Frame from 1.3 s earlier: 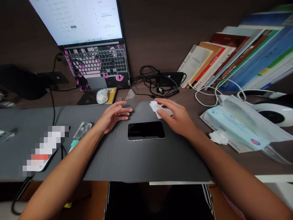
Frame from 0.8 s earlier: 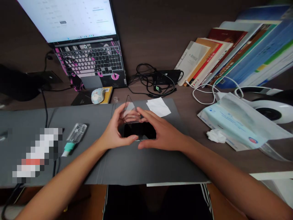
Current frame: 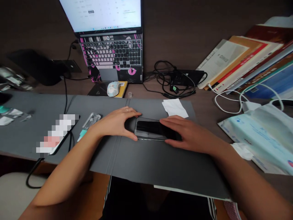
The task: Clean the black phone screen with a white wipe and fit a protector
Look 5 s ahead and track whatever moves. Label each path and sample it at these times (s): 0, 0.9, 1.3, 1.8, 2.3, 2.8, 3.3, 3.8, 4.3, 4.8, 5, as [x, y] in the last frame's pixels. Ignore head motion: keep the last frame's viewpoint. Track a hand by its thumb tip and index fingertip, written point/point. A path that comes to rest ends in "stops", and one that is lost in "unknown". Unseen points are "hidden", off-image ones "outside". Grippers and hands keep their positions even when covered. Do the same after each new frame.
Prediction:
left hand: [138, 140]/[143, 115] [139, 138]/[143, 121] stops
right hand: [166, 139]/[157, 123] [168, 140]/[159, 124] [167, 140]/[159, 124] [167, 142]/[158, 124] [167, 141]/[159, 124] [161, 147]/[153, 126] [159, 149]/[152, 130] [164, 146]/[162, 133] [157, 152]/[149, 132] [153, 148]/[149, 130] [169, 146]/[164, 130]

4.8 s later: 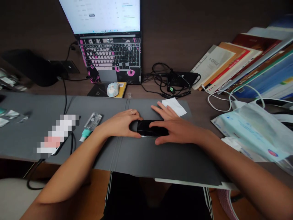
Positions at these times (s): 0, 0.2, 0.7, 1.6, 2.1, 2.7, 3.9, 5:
folded white wipe: [174, 107] [174, 107] [174, 107] [174, 107] [170, 107] [152, 126] [147, 129] [150, 128]
left hand: [141, 136]/[142, 121] [140, 136]/[142, 121] [140, 136]/[142, 122] [140, 136]/[142, 122] [140, 137]/[142, 121] [140, 137]/[143, 122] [143, 122]/[144, 123] [141, 116]/[145, 116]
right hand: [154, 144]/[149, 128] [169, 142]/[163, 128] [159, 145]/[154, 129] [155, 145]/[152, 130] [167, 113]/[169, 105] [157, 138]/[153, 133] [148, 152]/[142, 134] [148, 147]/[145, 133]

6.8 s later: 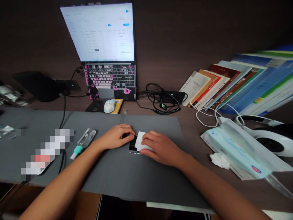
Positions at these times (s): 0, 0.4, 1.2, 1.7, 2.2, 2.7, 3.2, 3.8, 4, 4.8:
folded white wipe: [145, 142] [145, 148] [151, 144] [151, 145] [152, 144] [154, 145] [154, 148] [148, 146] [141, 145] [135, 147]
left hand: [134, 136]/[136, 137] [133, 135]/[134, 137] [133, 136]/[135, 137] [133, 136]/[135, 137] [133, 137]/[135, 137] [133, 136]/[135, 137] [133, 136]/[135, 137] [133, 136]/[135, 137] [133, 135]/[135, 137] [133, 134]/[137, 130]
right hand: [141, 152]/[143, 147] [142, 153]/[145, 152] [148, 144]/[150, 146] [148, 145]/[151, 147] [150, 143]/[152, 145] [152, 143]/[154, 147] [152, 147]/[155, 151] [146, 151]/[145, 150] [141, 162]/[137, 149] [135, 167]/[132, 152]

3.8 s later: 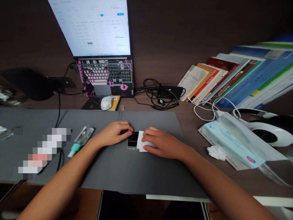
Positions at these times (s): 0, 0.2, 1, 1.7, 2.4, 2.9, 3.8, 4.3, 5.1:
folded white wipe: [146, 141] [140, 140] [134, 142] [129, 146] [150, 141] [140, 134] [156, 148] [163, 149] [151, 142]
left hand: [131, 132]/[134, 133] [132, 131]/[134, 133] [132, 130]/[135, 126] [131, 129]/[135, 131] [132, 134]/[134, 133] [132, 130]/[133, 132] [133, 132]/[135, 130] [131, 132]/[133, 133] [133, 148]/[136, 132]
right hand: [145, 146]/[143, 145] [140, 157]/[136, 145] [135, 162]/[131, 147] [129, 171]/[126, 149] [145, 140]/[149, 143] [138, 147]/[133, 133] [151, 143]/[152, 145] [155, 142]/[161, 146] [146, 138]/[147, 141]

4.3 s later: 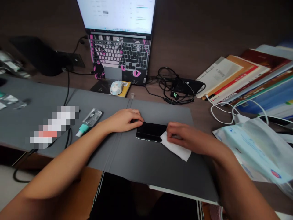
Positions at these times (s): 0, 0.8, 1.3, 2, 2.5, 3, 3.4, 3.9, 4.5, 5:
folded white wipe: [175, 146] [161, 136] [164, 135] [165, 134] [168, 141] [154, 130] [154, 128] [149, 130] [147, 134] [148, 135]
left hand: [142, 123]/[143, 124] [142, 139]/[146, 123] [142, 138]/[147, 124] [142, 138]/[147, 124] [142, 139]/[147, 124] [143, 139]/[147, 124] [143, 139]/[147, 124] [143, 142]/[150, 118] [140, 120]/[148, 123] [140, 120]/[147, 123]
right hand: [167, 137]/[172, 142] [157, 131]/[158, 134] [160, 130]/[160, 133] [161, 130]/[161, 134] [159, 138]/[161, 141] [153, 145]/[148, 134] [151, 144]/[148, 128] [146, 151]/[143, 131] [145, 153]/[142, 138] [146, 151]/[145, 139]

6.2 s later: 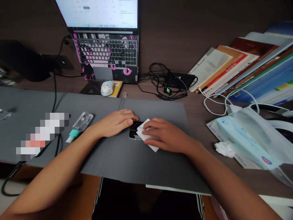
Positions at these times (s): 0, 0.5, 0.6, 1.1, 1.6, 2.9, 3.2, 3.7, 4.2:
folded white wipe: [148, 135] [144, 134] [146, 134] [148, 130] [151, 131] [144, 132] [149, 133] [141, 129] [143, 131]
right hand: [146, 142]/[143, 136] [142, 145]/[140, 138] [143, 143]/[143, 139] [142, 138]/[143, 129] [143, 136]/[145, 131] [141, 145]/[139, 132] [141, 142]/[144, 135] [140, 148]/[135, 131] [137, 150]/[137, 134]

